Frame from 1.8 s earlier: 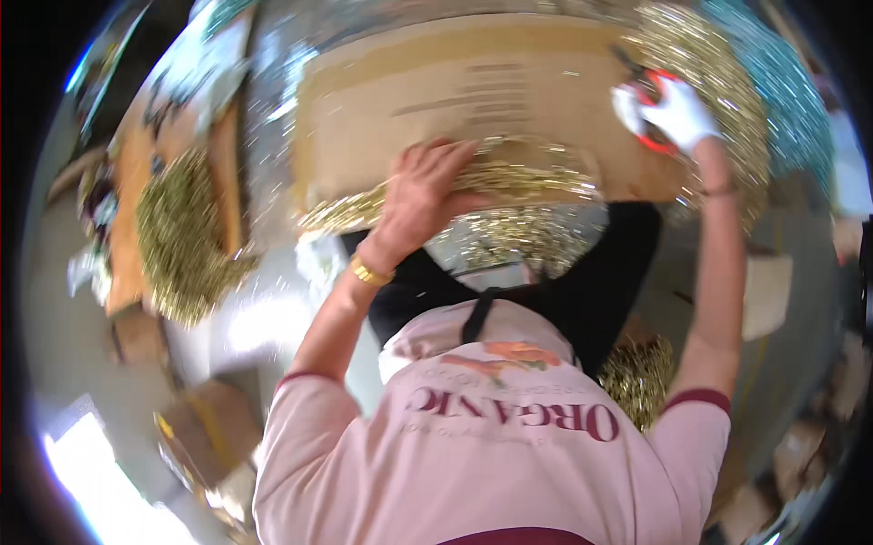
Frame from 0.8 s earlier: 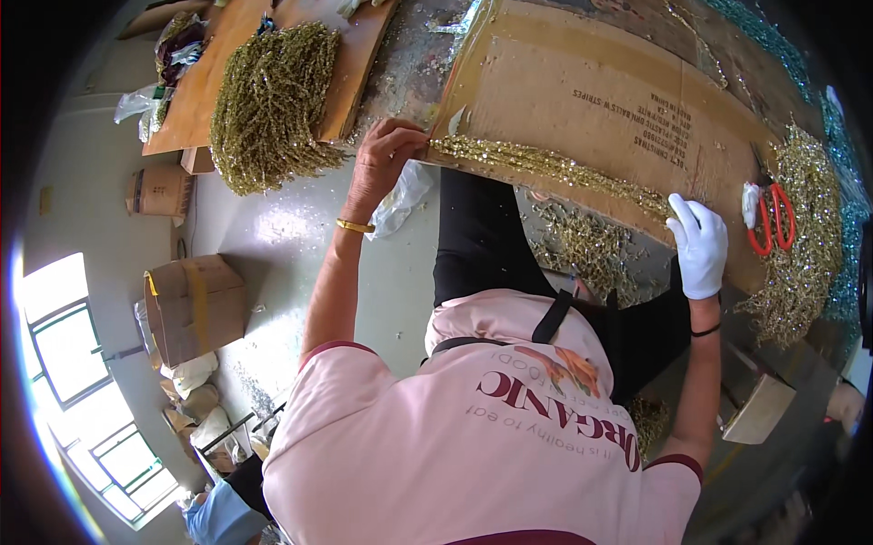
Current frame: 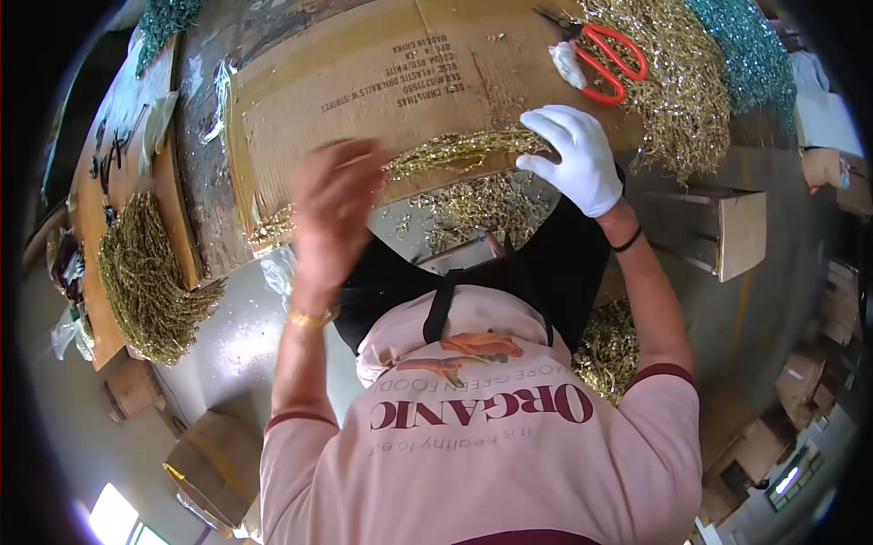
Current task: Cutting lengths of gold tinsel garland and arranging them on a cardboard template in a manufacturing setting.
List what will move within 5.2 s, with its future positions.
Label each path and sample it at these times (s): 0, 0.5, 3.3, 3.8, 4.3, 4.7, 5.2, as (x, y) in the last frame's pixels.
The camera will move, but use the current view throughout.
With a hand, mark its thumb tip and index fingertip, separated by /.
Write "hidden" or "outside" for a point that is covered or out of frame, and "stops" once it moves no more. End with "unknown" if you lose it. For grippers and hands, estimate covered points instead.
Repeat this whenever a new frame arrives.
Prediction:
bundle of gold tinsel strands: (409, 161) (398, 167) (521, 92) (525, 125) (484, 148) (447, 152) (413, 175)
left hand: (368, 178)/(375, 153) (374, 191)/(366, 147) (236, 111)/(239, 80) (406, 204)/(384, 142) (326, 130)/(326, 106) (238, 151)/(239, 144) (247, 229)/(244, 221)
right hand: (525, 159)/(527, 116) (491, 177)/(489, 154) (592, 113)/(565, 121) (565, 139)/(558, 167) (531, 200)/(524, 165) (571, 198)/(555, 175) (539, 176)/(532, 150)

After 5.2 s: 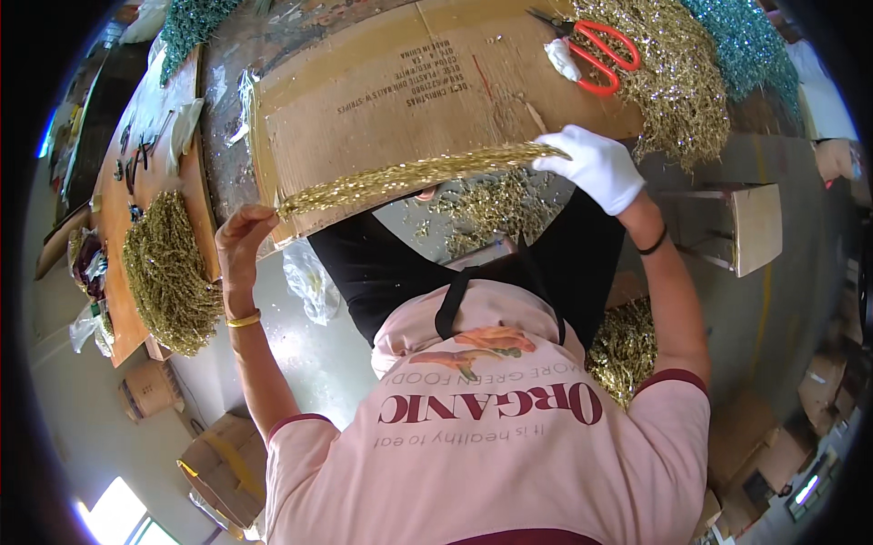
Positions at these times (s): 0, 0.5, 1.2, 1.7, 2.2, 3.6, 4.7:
bundle of gold tinsel strands: (426, 169) (391, 179) (389, 178) (389, 180) (388, 180) (411, 174) (405, 168)
left hand: (270, 221)/(267, 214) (275, 235)/(275, 228) (275, 238)/(276, 230) (274, 239)/(274, 231) (275, 239)/(273, 231) (503, 155)/(505, 143) (507, 146)/(508, 138)
right hand: (545, 168)/(537, 143) (528, 148)/(509, 120) (535, 144)/(516, 112) (534, 145)/(516, 113) (532, 143)/(514, 112) (528, 146)/(523, 132) (539, 136)/(535, 122)

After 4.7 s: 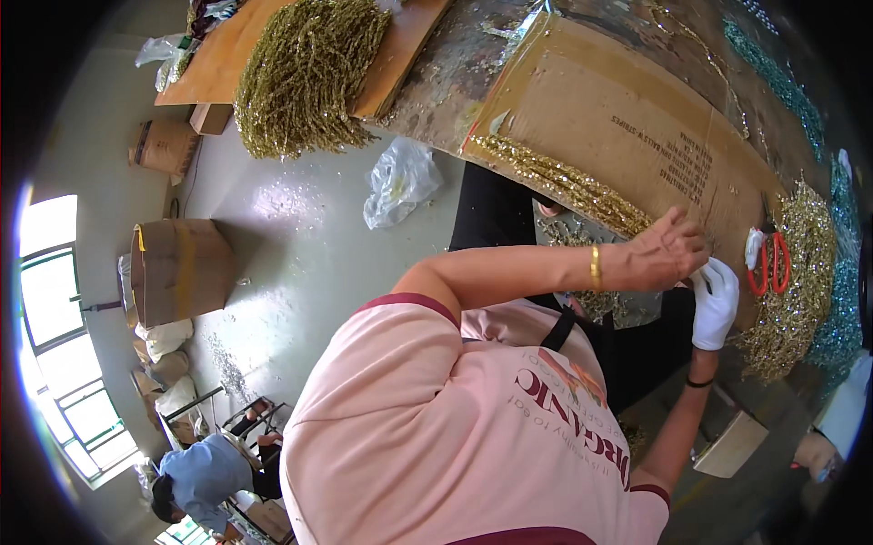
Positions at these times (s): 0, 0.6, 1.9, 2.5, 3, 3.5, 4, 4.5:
red-handled scissors: (768, 255) (768, 255) (768, 255) (768, 255) (752, 241) (769, 243) (762, 330) (652, 332)
bundle of gold tinsel strands: (593, 195) (592, 196) (604, 211) (614, 209) (611, 216) (613, 213) (610, 212) hidden
left hand: (685, 265)/(691, 262) (462, 138)/(467, 131) (668, 266)/(681, 261) (669, 257)/(681, 257) (659, 257)/(669, 258) stops
right hand: (696, 274)/(702, 263) (697, 272)/(704, 264) (684, 270)/(691, 262) (696, 272)/(707, 264) (753, 248)/(767, 244) (776, 251)/(776, 250) (783, 331)/(745, 297) (652, 338)/(626, 324)

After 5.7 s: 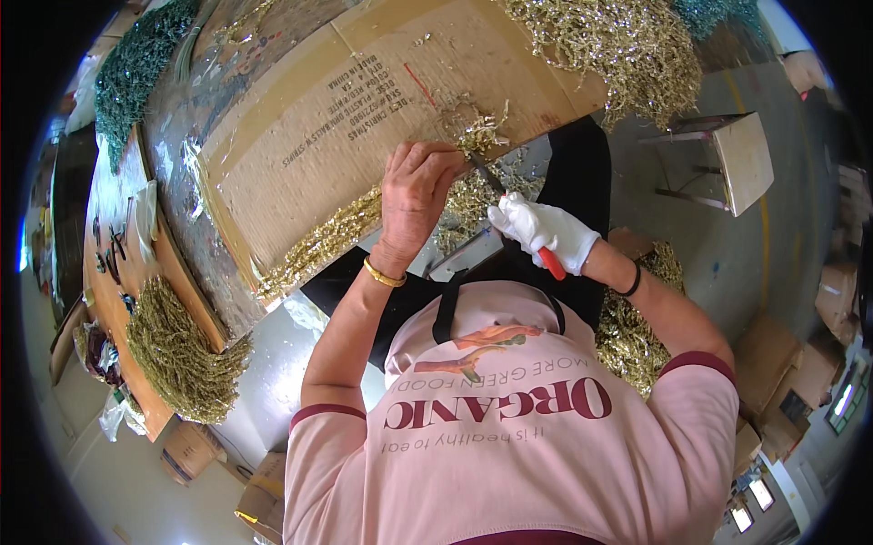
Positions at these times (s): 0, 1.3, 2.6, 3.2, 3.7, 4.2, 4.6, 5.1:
right hand: (513, 231)/(507, 230) (502, 234)/(487, 226) (507, 230)/(492, 220) (520, 233)/(487, 215) (490, 227)/(497, 236) (507, 229)/(489, 220) (499, 211)/(496, 237) (500, 221)/(497, 229)

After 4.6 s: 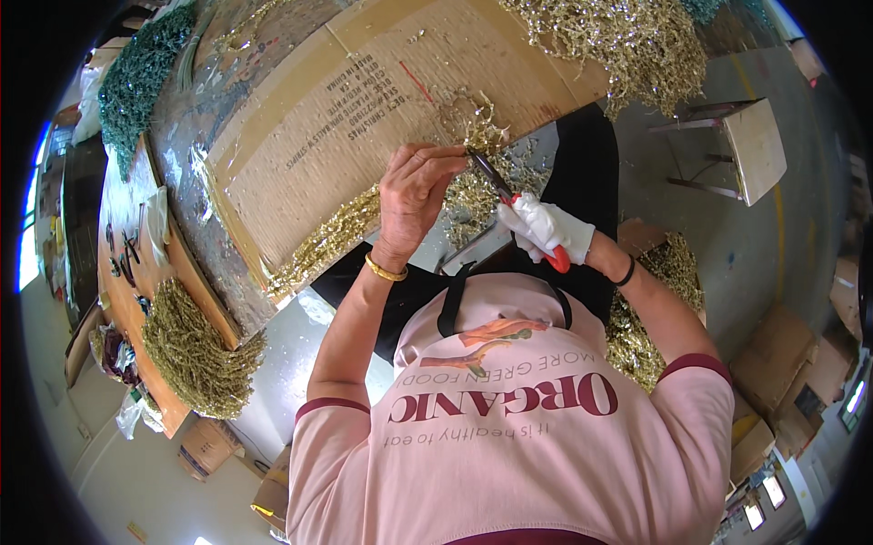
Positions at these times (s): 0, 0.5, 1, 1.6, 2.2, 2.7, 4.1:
red-handled scissors: (522, 213) (524, 209) (525, 209) (540, 174) (509, 232) (480, 224) (482, 219)
bundle of gold tinsel strands: (362, 211) (361, 212) (360, 212) (361, 215) (338, 233) stops
right hand: (502, 205)/(501, 231) (504, 215)/(502, 223) (507, 203)/(505, 232) (527, 170)/(505, 185) (499, 240)/(481, 233) (468, 243)/(468, 218) (463, 238)/(466, 210)

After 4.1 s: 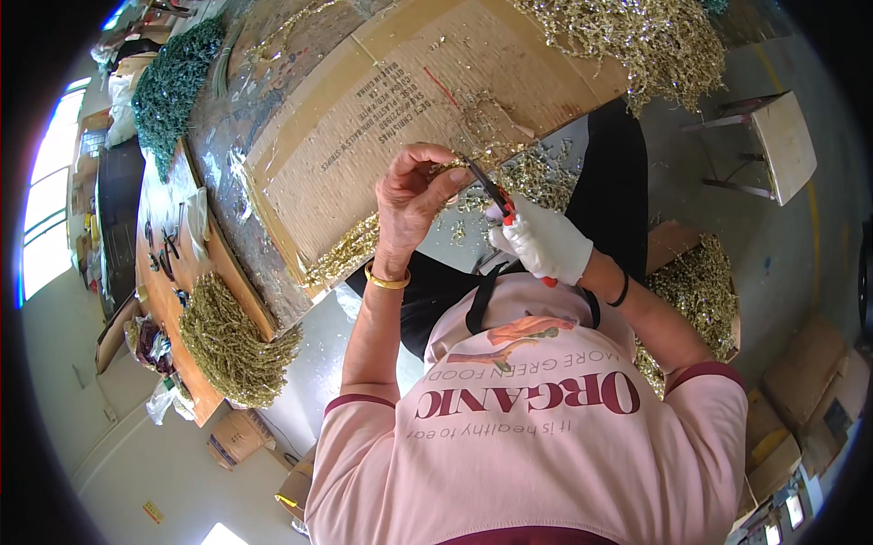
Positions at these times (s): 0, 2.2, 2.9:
red-handled scissors: (511, 218) (583, 139) (592, 78)
bundle of gold tinsel strands: (368, 233) (376, 226) (166, 349)
left hand: (459, 178)/(449, 160) (391, 149)/(379, 121) (159, 414)/(156, 418)
right hand: (493, 237)/(496, 209) (562, 143)/(549, 136) (588, 60)/(570, 75)

